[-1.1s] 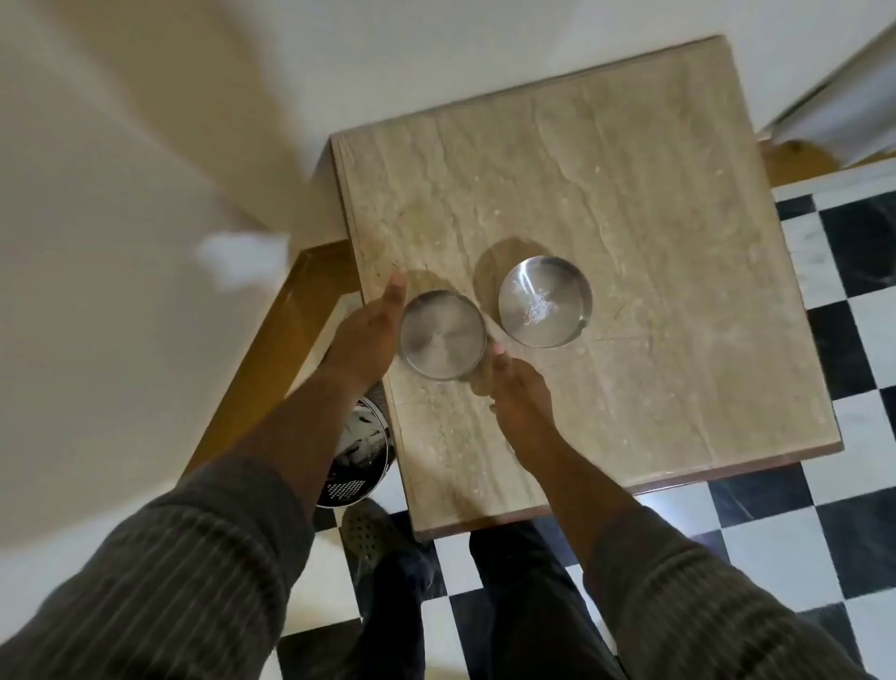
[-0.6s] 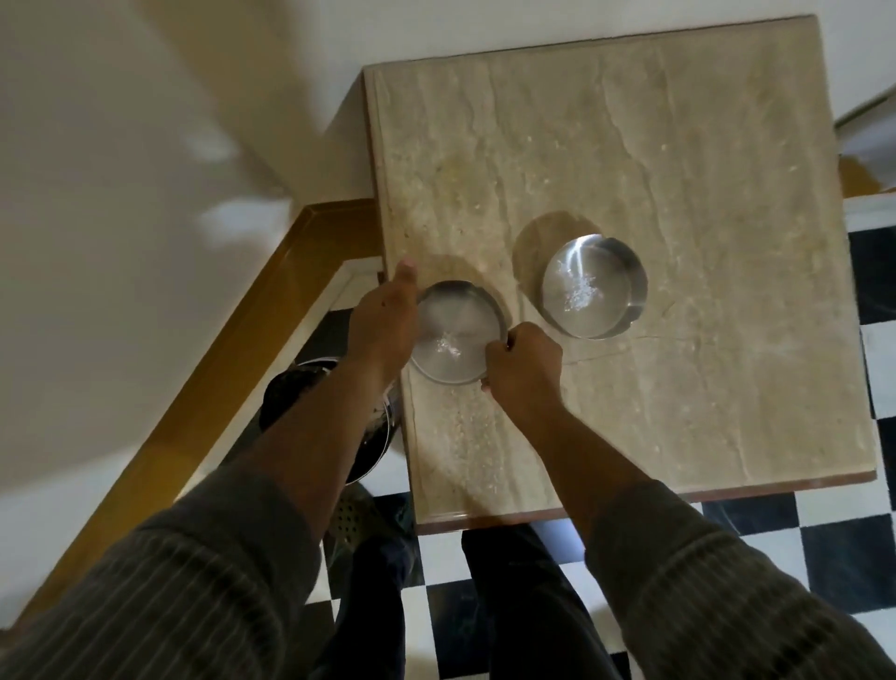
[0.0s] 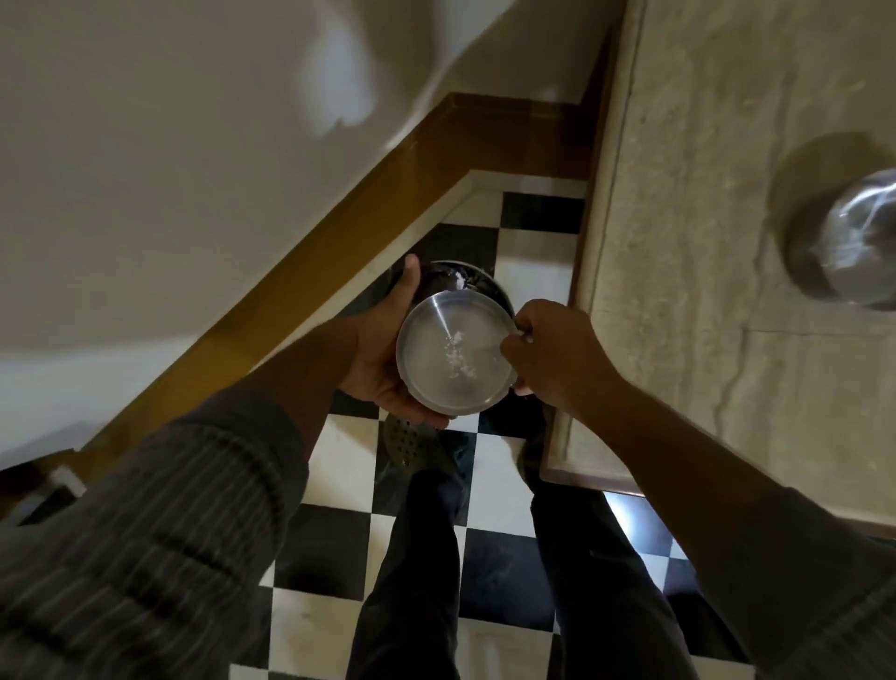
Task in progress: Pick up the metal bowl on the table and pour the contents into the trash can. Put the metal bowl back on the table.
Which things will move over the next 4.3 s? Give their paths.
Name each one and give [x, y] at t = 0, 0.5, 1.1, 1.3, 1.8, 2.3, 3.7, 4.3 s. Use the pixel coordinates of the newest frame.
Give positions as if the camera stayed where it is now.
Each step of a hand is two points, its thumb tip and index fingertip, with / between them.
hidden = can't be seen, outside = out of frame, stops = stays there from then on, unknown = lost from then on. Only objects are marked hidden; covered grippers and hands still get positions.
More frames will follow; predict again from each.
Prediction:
round metal bowl: [456, 352] [430, 352] [440, 325] [444, 322] [443, 325] [450, 333] [633, 242] [719, 229]
left hand: [420, 266]/[455, 362] [415, 288]/[446, 353] [448, 371]/[425, 279] [453, 385]/[432, 257] [455, 383]/[422, 258] [460, 389]/[436, 273] [569, 144]/[606, 187] [711, 130]/[760, 170]
right hand: [512, 336]/[514, 340] [472, 321]/[473, 325] [494, 350]/[488, 294] [465, 338]/[529, 235] [448, 419]/[474, 285] [471, 377]/[451, 330] [694, 275]/[669, 290] [755, 281]/[731, 276]

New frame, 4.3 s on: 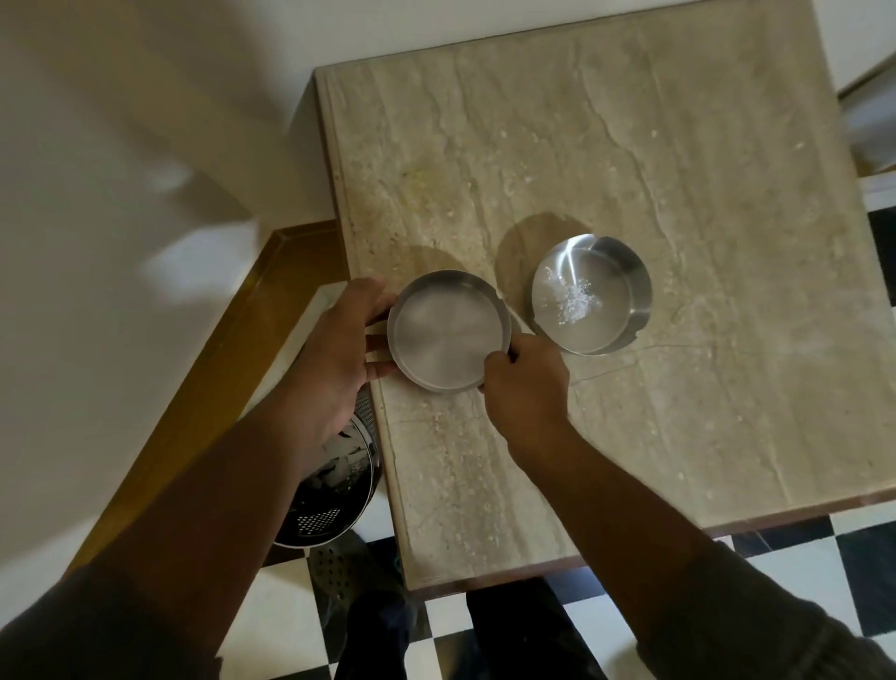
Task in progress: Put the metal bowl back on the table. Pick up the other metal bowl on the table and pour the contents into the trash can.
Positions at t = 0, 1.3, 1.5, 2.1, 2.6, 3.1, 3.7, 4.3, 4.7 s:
round metal bowl: [591, 294] [549, 318] [486, 326] [288, 447] [284, 474] [305, 470] [303, 453] stops
left hand: [380, 274]/[429, 294] [547, 229]/[543, 277] [421, 257]/[457, 289] [158, 458]/[192, 459] [202, 491]/[242, 475] [281, 557]/[229, 427] [280, 543]/[221, 433] [269, 540]/[219, 440] [167, 486]/[215, 476]
right hand: [502, 361]/[483, 361] [619, 355]/[613, 361] [552, 360]/[549, 371] [294, 479]/[283, 480] [271, 513]/[255, 475] [216, 566]/[245, 417] [226, 599]/[225, 436] [299, 503]/[272, 476] [307, 466]/[314, 445]

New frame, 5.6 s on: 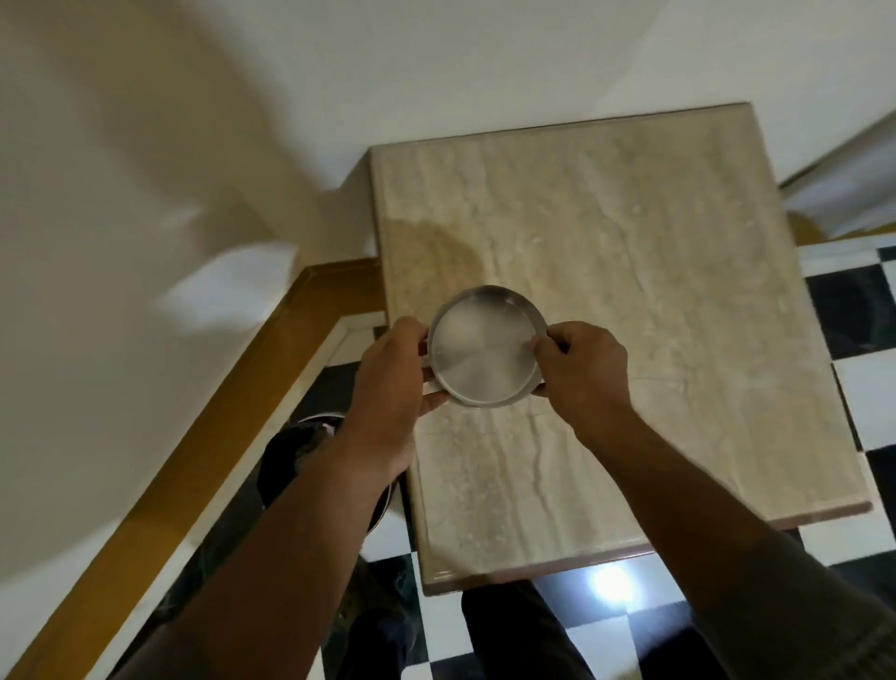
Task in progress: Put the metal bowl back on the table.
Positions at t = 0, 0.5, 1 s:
round metal bowl: [487, 346] [600, 340] [600, 336]
left hand: [421, 329]/[447, 331] [559, 323]/[576, 333] [573, 320]/[588, 344]
right hand: [544, 341]/[541, 363] [646, 337]/[630, 354] [633, 333]/[629, 349]

